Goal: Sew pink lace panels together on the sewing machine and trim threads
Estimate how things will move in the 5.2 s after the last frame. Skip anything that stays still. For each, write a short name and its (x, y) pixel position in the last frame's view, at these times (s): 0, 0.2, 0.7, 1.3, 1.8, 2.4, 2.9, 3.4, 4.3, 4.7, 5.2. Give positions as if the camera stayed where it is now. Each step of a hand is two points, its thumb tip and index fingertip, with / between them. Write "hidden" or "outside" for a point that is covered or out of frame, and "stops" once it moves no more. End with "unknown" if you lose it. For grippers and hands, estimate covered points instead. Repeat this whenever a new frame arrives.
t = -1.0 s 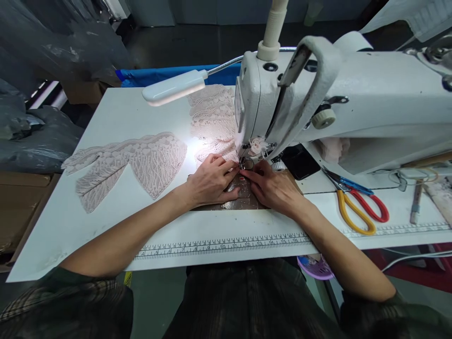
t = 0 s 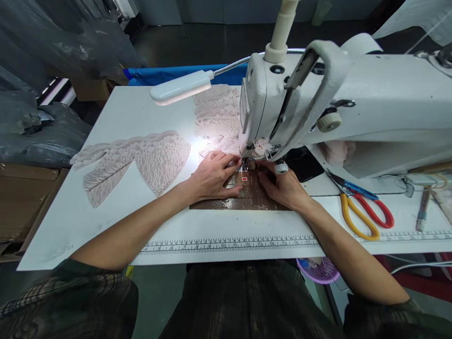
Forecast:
pink lace panel: (223, 147) (224, 145) (220, 146) (218, 132) (222, 141) stops
pink lace panel: (135, 159) (135, 159) (135, 159) (135, 159) (135, 159) (145, 164) (227, 197) (225, 197) (247, 195) (246, 194) (245, 191)
left hand: (242, 186)/(242, 166) (242, 187)/(243, 165) (241, 187)/(241, 164) (229, 117)/(224, 114) (202, 166)/(199, 147) (159, 156)/(158, 166) (213, 202)/(215, 197) (210, 193)/(208, 193) (218, 192)/(215, 180) (212, 186)/(201, 190) (195, 169)/(197, 160)
right hand: (261, 176)/(256, 167) (263, 176)/(256, 165) (259, 177)/(254, 167) (259, 176)/(252, 167) (258, 179)/(253, 168) (258, 183)/(251, 174) (253, 190)/(244, 186) (249, 201)/(236, 181) (265, 175)/(271, 180) (265, 172)/(269, 173) (267, 173)/(266, 169)

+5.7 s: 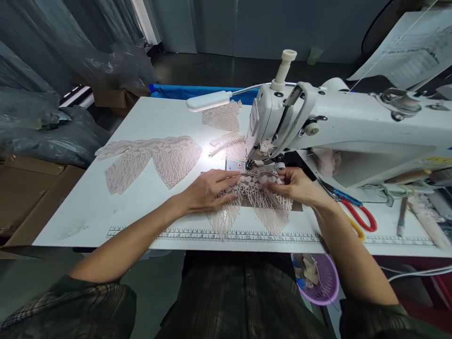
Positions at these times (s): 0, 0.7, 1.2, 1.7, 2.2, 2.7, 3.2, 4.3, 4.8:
pink lace panel: (247, 196) (220, 198) (225, 196) (227, 196) (226, 197) (226, 198) (228, 195) (231, 198) (227, 201)
left hand: (237, 198)/(242, 181) (225, 186)/(219, 166) (225, 185)/(218, 166) (227, 189)/(220, 167) (222, 182)/(218, 166) (222, 185)/(221, 170) (227, 224)/(227, 226) (225, 218)/(225, 220) (238, 203)/(240, 197)
right hand: (262, 186)/(265, 189) (251, 188)/(241, 179) (251, 185)/(240, 175) (250, 188)/(239, 181) (250, 189)/(239, 180) (248, 188)/(237, 180) (252, 188)/(239, 181) (252, 198)/(238, 194) (252, 206)/(236, 201)

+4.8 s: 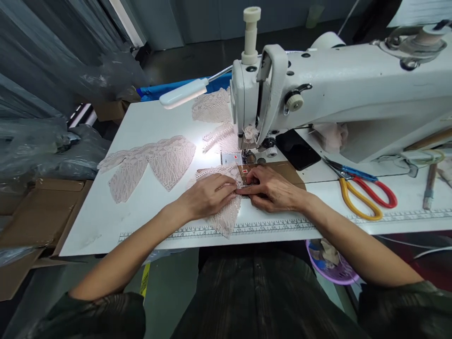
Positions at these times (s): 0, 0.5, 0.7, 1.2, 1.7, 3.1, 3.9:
pink lace panel: (222, 197) (226, 195) (226, 189) (227, 189) (227, 188) (229, 175) (230, 172)
left hand: (235, 197)/(237, 190) (238, 183)/(239, 169) (240, 176)/(241, 164) (239, 176)/(242, 164) (239, 176)/(243, 164) (241, 172)/(243, 161) (234, 173)/(237, 164)
right hand: (251, 198)/(234, 195) (252, 194)/(236, 190) (254, 187)/(239, 184) (252, 186)/(239, 182) (253, 188)/(240, 183) (253, 174)/(243, 166) (258, 173)/(245, 166)

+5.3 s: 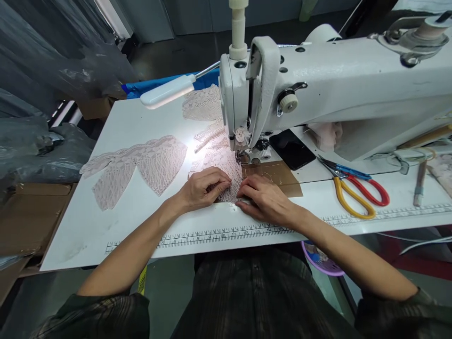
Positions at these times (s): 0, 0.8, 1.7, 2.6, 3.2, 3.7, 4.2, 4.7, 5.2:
pink lace panel: (219, 171) (219, 169) (219, 170) (216, 167) (217, 165) (218, 163) (217, 164) (216, 163) (216, 156)
left hand: (228, 186)/(231, 188) (223, 184)/(231, 181) (232, 192)/(234, 191) (233, 188)/(237, 187) (233, 184)/(240, 178) (234, 186)/(236, 188) (235, 188)/(235, 190) (235, 197)/(237, 193) (232, 193)/(237, 189)
right hand: (238, 204)/(239, 198) (247, 192)/(235, 182) (252, 184)/(238, 183) (251, 181)/(236, 177) (254, 170)/(241, 164) (252, 173)/(240, 168) (251, 179)/(238, 174) (249, 183)/(236, 179) (249, 180)/(236, 174)

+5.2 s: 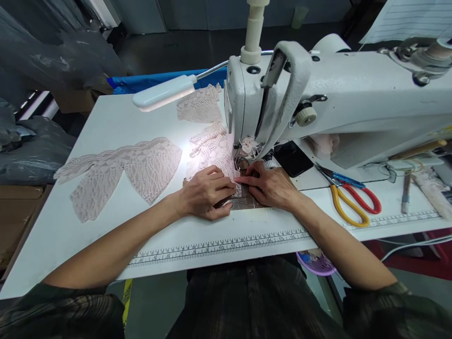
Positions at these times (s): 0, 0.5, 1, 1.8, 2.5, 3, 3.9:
pink lace panel: (215, 162) (214, 159) (213, 155) (214, 150) (212, 146) (213, 143) (214, 142)
left hand: (232, 202)/(236, 197) (231, 198)/(236, 190) (233, 196)/(237, 181) (233, 194)/(234, 171) (233, 193)/(233, 167) (230, 174)/(229, 160) (176, 165)/(168, 158)
right hand: (248, 187)/(235, 181) (248, 184)/(233, 175) (249, 187)/(236, 180) (249, 181)/(239, 173) (248, 179)/(245, 173) (248, 178)/(246, 176) (248, 182)/(247, 182)

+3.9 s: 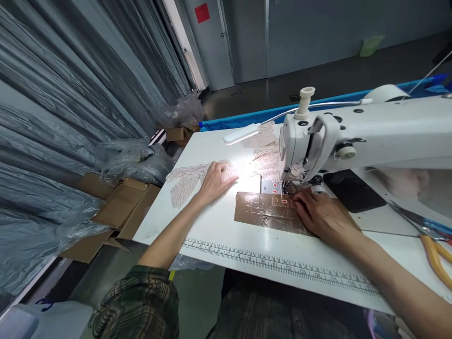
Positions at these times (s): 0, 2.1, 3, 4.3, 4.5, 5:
pink lace panel: (201, 180) (160, 194) (295, 226) (271, 218) (268, 218) (263, 217)
left hand: (235, 179)/(230, 173) (148, 182)/(150, 184) (263, 207)/(261, 193) (269, 203)/(265, 200) (264, 199)/(260, 198) (256, 191)/(252, 194)
right hand: (296, 204)/(295, 205) (225, 210)/(222, 179) (319, 222)/(324, 231) (295, 206)/(297, 213) (282, 253)/(290, 245) (274, 234)/(279, 239)

